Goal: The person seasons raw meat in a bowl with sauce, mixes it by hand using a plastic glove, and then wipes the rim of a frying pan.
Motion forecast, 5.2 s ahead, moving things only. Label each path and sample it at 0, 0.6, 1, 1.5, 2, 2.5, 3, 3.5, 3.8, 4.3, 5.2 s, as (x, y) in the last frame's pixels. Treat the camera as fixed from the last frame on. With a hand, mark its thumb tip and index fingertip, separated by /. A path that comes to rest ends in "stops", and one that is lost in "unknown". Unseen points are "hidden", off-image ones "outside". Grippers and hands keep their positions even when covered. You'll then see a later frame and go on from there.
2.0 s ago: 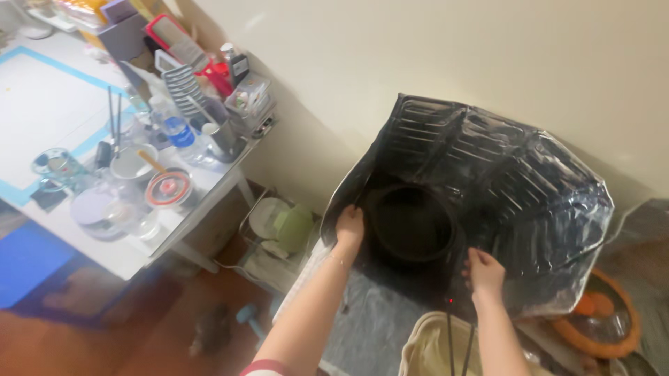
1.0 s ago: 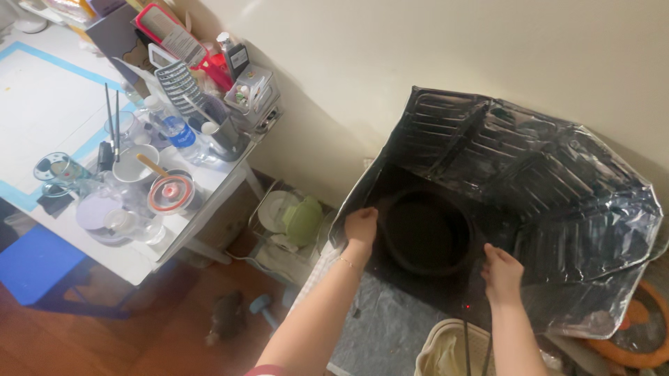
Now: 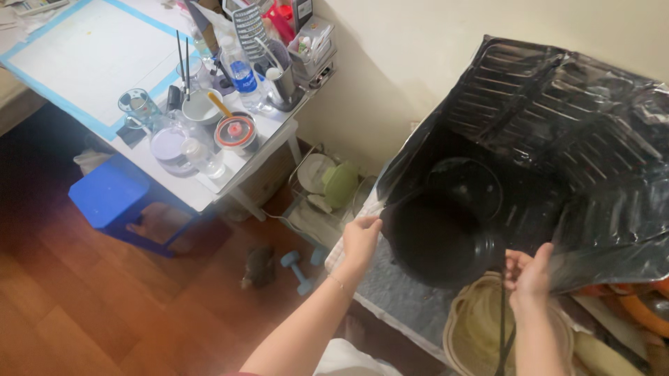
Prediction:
black two-handled pan: (439, 237) (402, 264) (382, 277) (382, 283) (379, 291) (379, 291) (379, 291) (379, 291) (379, 291) (379, 291) (376, 283)
left hand: (378, 221)/(377, 218) (331, 228)/(349, 241) (320, 237)/(339, 248) (327, 242)/(343, 253) (330, 250)/(326, 239) (351, 259)/(360, 228) (340, 247)/(347, 216) (328, 250)/(341, 236) (328, 249)/(335, 235) (337, 243)/(340, 229) (341, 230)/(342, 238)
right hand: (547, 246)/(506, 256) (502, 271)/(470, 282) (476, 290)/(449, 302) (471, 295)/(458, 307) (475, 313)/(472, 316) (452, 276)/(450, 264) (491, 295)/(482, 295) (485, 290)/(480, 301) (468, 293)/(467, 287) (452, 298)/(449, 299) (446, 300)/(442, 302)

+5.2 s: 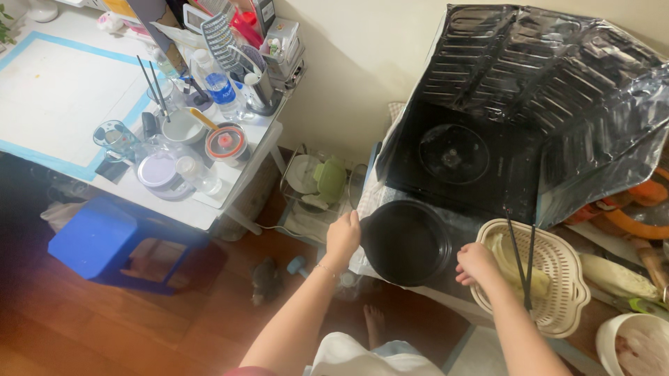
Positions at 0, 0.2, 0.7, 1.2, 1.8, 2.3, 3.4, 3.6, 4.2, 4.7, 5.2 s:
black two-handled pan: (406, 243) (406, 243) (408, 243) (408, 245) (407, 226) (407, 226) (407, 226) (407, 226) (407, 226) hidden hidden
white translucent plastic bag: (184, 46) (184, 46) (184, 46) (184, 46) (184, 46) (184, 46) (184, 46) (184, 46) (184, 46) (184, 46) (189, 60)
left hand: (353, 211)/(354, 220) (354, 217)/(352, 229) (364, 219)/(357, 232) (356, 213)/(352, 212) (354, 224)/(350, 224) (360, 227)/(356, 220) (357, 224)/(360, 223) (346, 209)/(344, 206) (114, 88)/(106, 80) (112, 77)/(112, 71) (120, 57)/(124, 54)
right hand: (461, 253)/(458, 257) (462, 250)/(458, 257) (461, 250)/(456, 257) (465, 252)/(459, 255) (460, 240)/(461, 243) (466, 229)/(465, 214) (455, 188)/(461, 190) (456, 167)/(463, 172) (326, 42)/(335, 44) (157, 23)/(161, 21) (188, 36)/(191, 34)

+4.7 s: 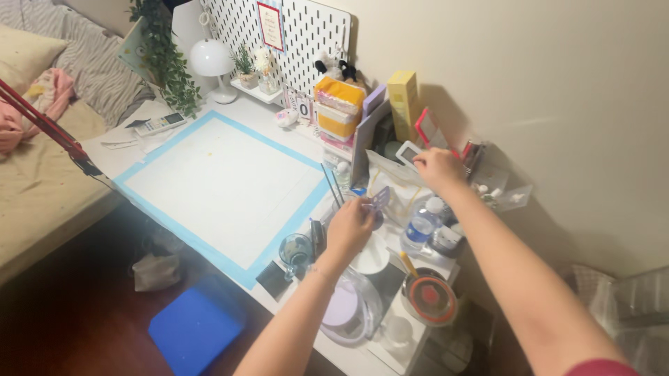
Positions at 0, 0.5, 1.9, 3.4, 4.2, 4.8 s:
white translucent plastic bag: (392, 183) (406, 184) (420, 182) (425, 184) (427, 181) (418, 178)
left hand: (372, 214)/(369, 204) (381, 191)/(380, 186) (409, 180)/(405, 183) (411, 181)/(407, 185) (407, 180)/(407, 183) (401, 175)/(399, 180)
right hand: (416, 161)/(416, 158) (424, 170)/(426, 168) (410, 185)/(412, 180) (405, 186)/(408, 182) (405, 181)/(411, 181) (414, 170)/(417, 171)

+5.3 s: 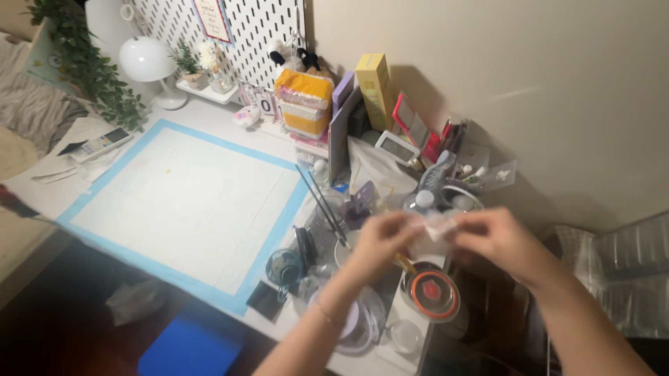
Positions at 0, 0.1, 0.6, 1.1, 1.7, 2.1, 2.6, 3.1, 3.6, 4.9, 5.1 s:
small white cotton pad: (431, 226) (461, 273) outside outside outside outside outside outside outside outside outside
small white cotton pad: (443, 225) (476, 269) outside outside outside outside outside outside outside outside outside
left hand: (416, 233)/(420, 227) (457, 272)/(455, 265) (608, 375)/(596, 361) outside outside outside outside outside outside outside outside
right hand: (454, 238)/(442, 236) (481, 280)/(472, 275) outside outside outside outside outside outside outside outside outside

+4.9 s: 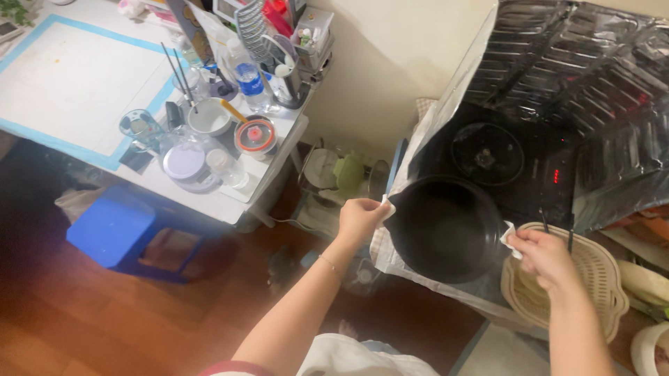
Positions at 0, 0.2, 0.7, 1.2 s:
black two-handled pan: (446, 230) (426, 232) (324, 270) (120, 375)
small white cotton pad: (388, 207) (367, 213) (262, 257) (72, 365)
small white cotton pad: (510, 239) (496, 235) (412, 236) (255, 279)
left hand: (389, 208)/(383, 210) (367, 212)/(363, 212) (261, 254)/(264, 252) (63, 369)/(80, 359)
right hand: (511, 239)/(507, 240) (497, 234)/(493, 235) (410, 238)/(409, 237) (253, 282)/(258, 282)

